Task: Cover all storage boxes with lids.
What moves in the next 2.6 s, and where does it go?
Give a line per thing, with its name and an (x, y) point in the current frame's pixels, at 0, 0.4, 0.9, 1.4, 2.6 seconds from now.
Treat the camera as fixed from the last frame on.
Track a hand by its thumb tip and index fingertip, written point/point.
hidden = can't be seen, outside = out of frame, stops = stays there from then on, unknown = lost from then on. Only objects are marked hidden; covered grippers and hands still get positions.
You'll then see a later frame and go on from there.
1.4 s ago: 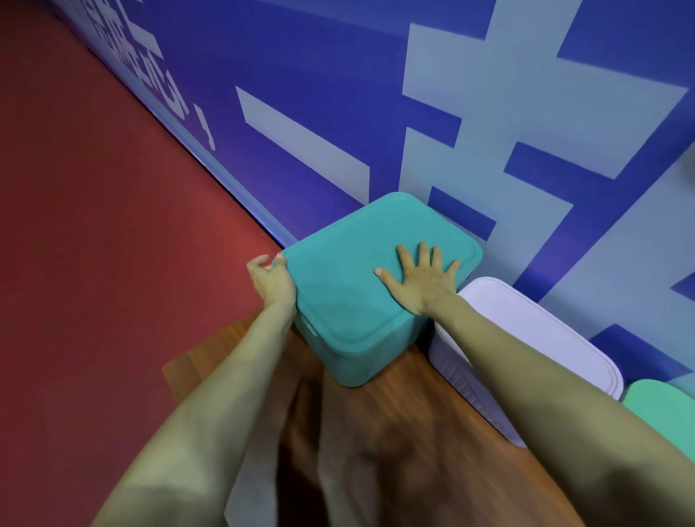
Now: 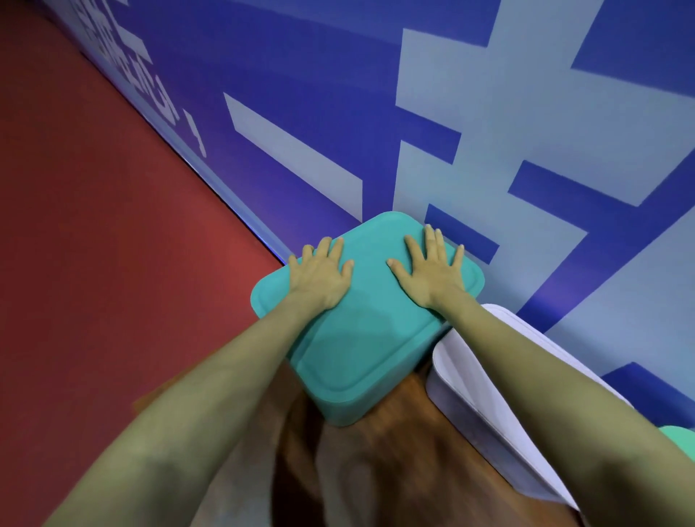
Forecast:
teal box lid: (364, 301) (365, 305) (363, 304) (360, 302) (367, 283)
left hand: (349, 258)/(337, 239) (362, 222)/(345, 229) (376, 223)/(388, 208) (380, 236)/(387, 221) (374, 289)/(373, 278)
right hand: (391, 257)/(408, 235) (388, 255)/(411, 234) (388, 256)/(411, 233) (391, 255)/(412, 234) (409, 297)/(408, 275)

